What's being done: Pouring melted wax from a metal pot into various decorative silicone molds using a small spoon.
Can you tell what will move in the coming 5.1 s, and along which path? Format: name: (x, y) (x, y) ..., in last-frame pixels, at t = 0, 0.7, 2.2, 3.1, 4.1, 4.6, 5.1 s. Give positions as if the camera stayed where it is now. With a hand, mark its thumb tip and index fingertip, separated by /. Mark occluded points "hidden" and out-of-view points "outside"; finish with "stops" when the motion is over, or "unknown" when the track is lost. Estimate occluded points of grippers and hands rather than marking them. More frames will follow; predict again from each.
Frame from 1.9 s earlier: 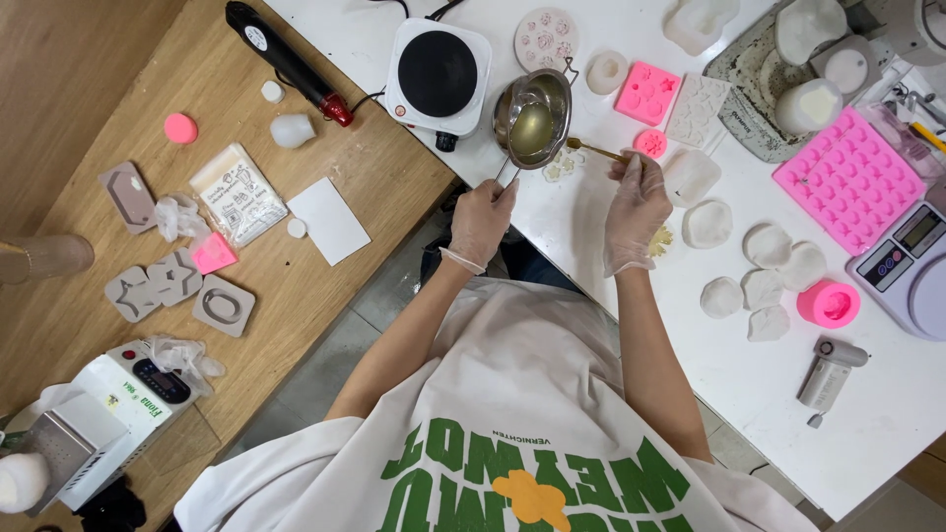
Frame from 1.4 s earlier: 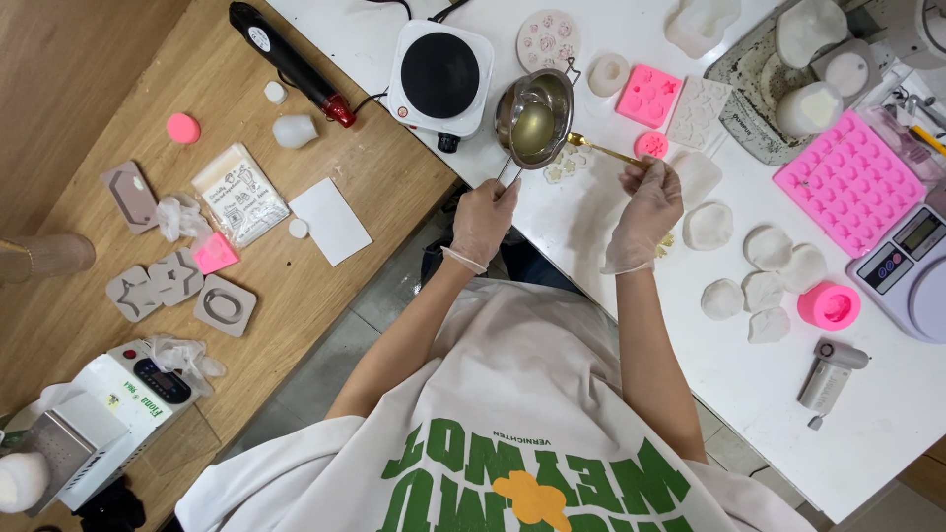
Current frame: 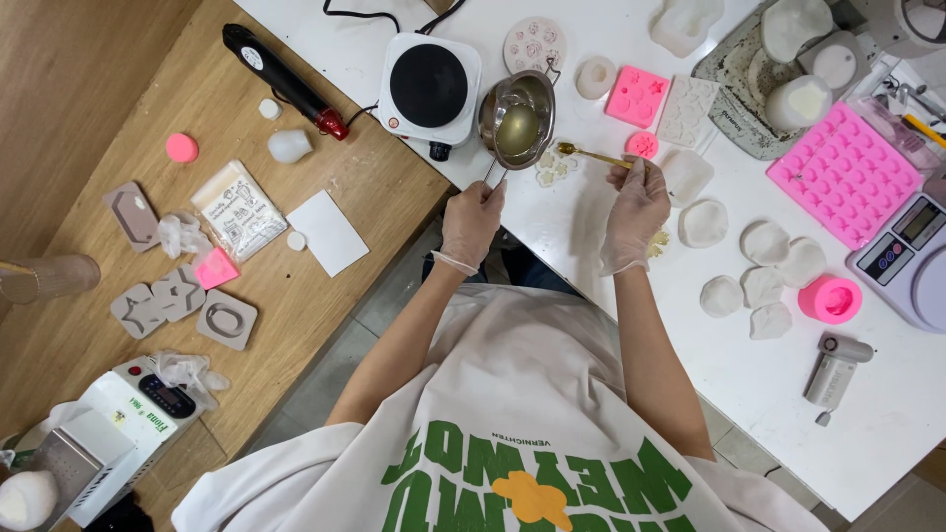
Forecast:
metal melting pot: (517, 120) (514, 120) (512, 125) (527, 124) (553, 126) (524, 123) (523, 127)
left hand: (503, 186)/(494, 207) (500, 188)/(492, 210) (498, 191)/(489, 211) (509, 192)/(505, 215) (530, 195)/(523, 218) (508, 188)/(503, 212) (507, 191)/(500, 214)
right hand: (640, 159)/(626, 156) (620, 157)/(608, 153) (647, 163)/(638, 161) (641, 145)/(630, 144) (656, 158)/(644, 159) (663, 171)/(653, 169) (651, 167)/(637, 167)

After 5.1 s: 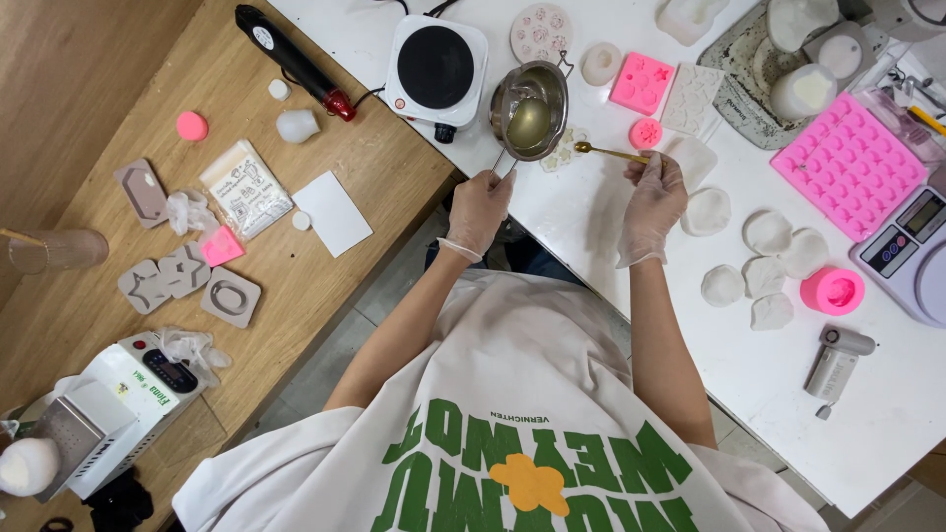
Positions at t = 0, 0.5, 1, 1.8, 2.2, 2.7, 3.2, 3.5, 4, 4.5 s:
metal melting pot: (529, 111) (531, 113) (548, 115) (535, 114) (534, 116) (533, 118) (535, 116) (549, 113) (549, 113) (536, 111)
small gold spoon: (613, 154) (609, 147) (597, 141) (613, 152) (615, 155) (613, 155) (611, 139) (599, 132) (600, 135) (617, 142)
right hand: (657, 154)/(643, 153) (646, 151)/(633, 148) (642, 140)/(628, 141) (663, 159)/(655, 157) (668, 161)/(654, 158) (659, 156)/(646, 156) (664, 150)/(655, 147) (646, 133)/(633, 131) (649, 138)/(640, 138) (672, 152)/(661, 149)

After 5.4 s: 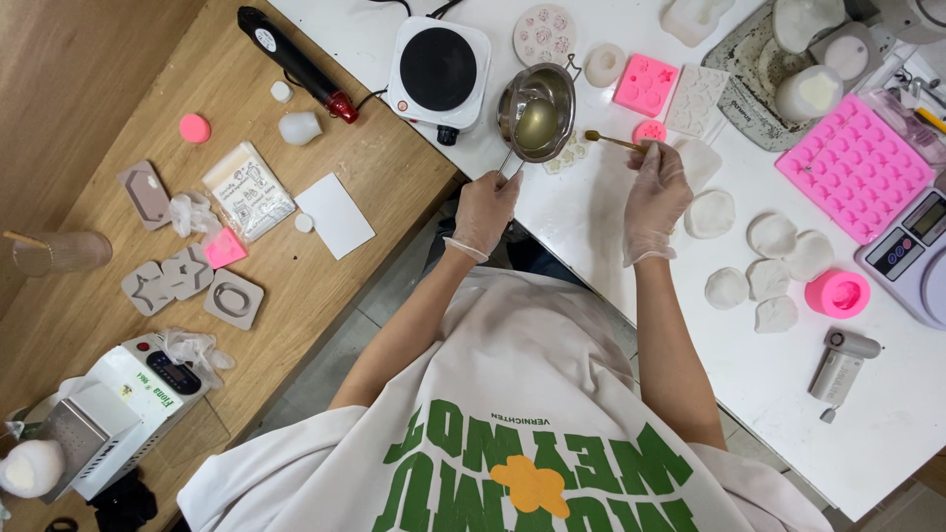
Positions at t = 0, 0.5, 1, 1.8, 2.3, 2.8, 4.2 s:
metal melting pot: (537, 112) (542, 114) (550, 118) (534, 115) (533, 115) (530, 115) (510, 102)
small gold spoon: (616, 142) (625, 139) (598, 134) (619, 148) (621, 147) (617, 141) (554, 110)
right hand: (654, 147)/(642, 144) (677, 143)/(663, 140) (641, 134)/(627, 132) (672, 155)/(659, 151) (668, 151)/(655, 149) (659, 147)/(647, 144) (598, 125)/(592, 115)

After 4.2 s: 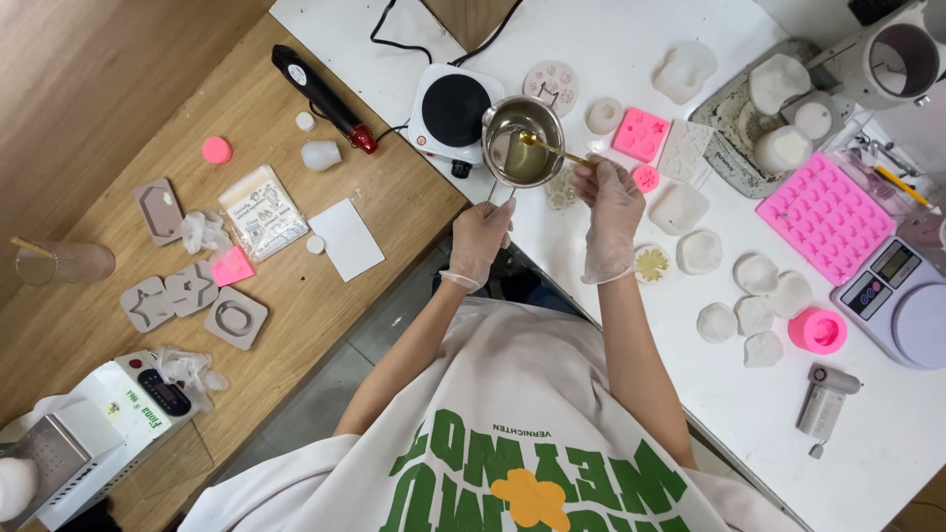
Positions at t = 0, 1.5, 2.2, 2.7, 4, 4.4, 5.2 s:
metal melting pot: (522, 142) outside (945, 72) (915, 74) (915, 74) (915, 74) hidden
small gold spoon: (560, 152) outside outside outside outside outside hidden
round translucent white mold: (699, 251) (699, 251) (699, 251) (682, 246) (575, 241) stops
rectangular translucent white mold: (678, 208) (678, 208) (678, 208) (678, 208) (678, 208) (658, 204) (733, 378)
left hand: (509, 203)/(508, 230) (916, 57)/(872, 124) (924, 76)/(872, 122) (692, 86)/(672, 128) (500, 262)/(505, 273) (508, 264)/(512, 275) (536, 270)/(535, 279)
right hand: (601, 166)/(595, 158) (795, 407)/(797, 390) (745, 324)/(750, 309) (681, 266)/(705, 217) (604, 226)/(653, 199) (625, 206)/(684, 193) (717, 376)/(763, 381)

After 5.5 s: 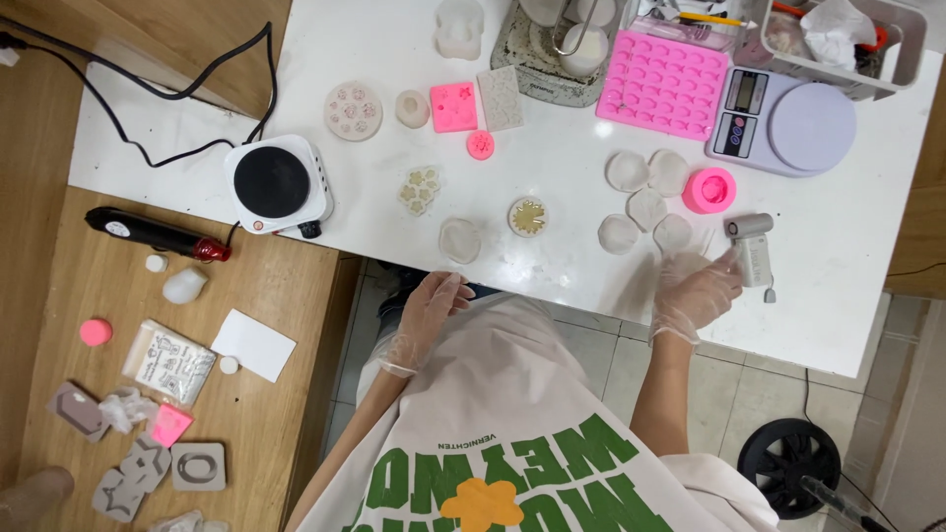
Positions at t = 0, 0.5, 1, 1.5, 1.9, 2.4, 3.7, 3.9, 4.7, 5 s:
round white daisy mold with yellow wax: (526, 216) (523, 223) (526, 222) (528, 212) (544, 195) (572, 156) (571, 133) stops
clear multi-flower mold: (420, 189) (420, 189) (420, 189) (420, 189) (420, 189) (420, 189) (420, 189) (420, 189) (428, 186) (446, 184)
left hand: (458, 278)/(464, 283) (459, 275)/(466, 280) (451, 281)/(459, 287) (450, 284)/(458, 290) (449, 285)/(457, 290) (449, 282)/(459, 286) (401, 233)/(403, 229) (389, 211)/(394, 209) (401, 195)/(404, 190) (420, 187)/(422, 185)
right hand: (667, 262)/(729, 255) (495, 253)/(548, 198) (499, 238)/(550, 196) (503, 229)/(550, 190) (519, 205)/(567, 172) (544, 170)/(599, 136) (488, 188)/(482, 174) (469, 169)/(461, 155) (465, 168)/(449, 157) (485, 171)/(471, 160)

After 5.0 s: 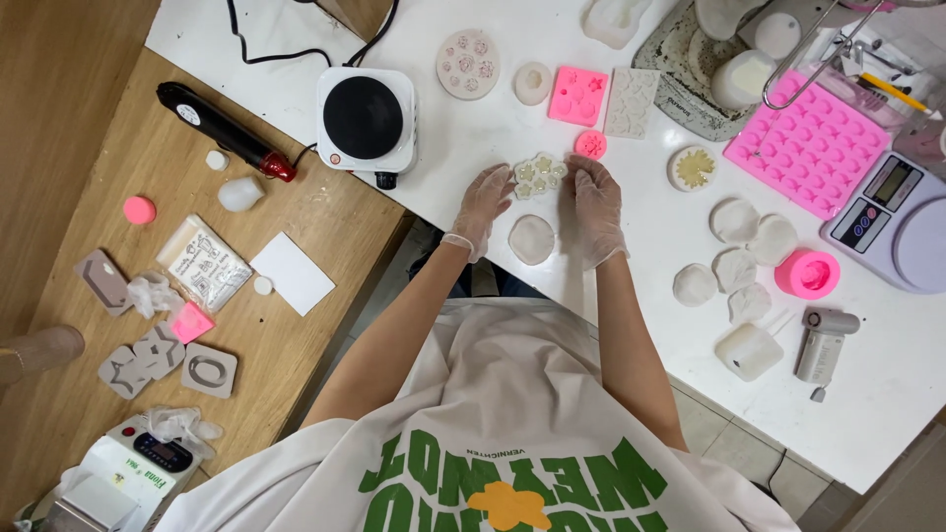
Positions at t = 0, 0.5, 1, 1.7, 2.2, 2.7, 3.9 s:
clear multi-flower mold: (538, 174) (582, 185) (615, 203) (642, 213) (654, 207) stops
pink cylindrical mold: (807, 273) (807, 273) (807, 273) (807, 273) (807, 273) (791, 258) (527, 218)
left hand: (506, 167)/(505, 163) (553, 175)/(548, 173) (585, 195)/(573, 193) (613, 216)/(596, 213) (595, 218)/(583, 213) (547, 255)/(547, 247) (511, 212)/(500, 184)
right hand: (580, 172)/(570, 156) (623, 187)/(613, 169) (664, 209)/(652, 187) (685, 216)/(677, 192) (773, 232)/(819, 226) (755, 269)/(800, 262) (609, 285)/(673, 230)

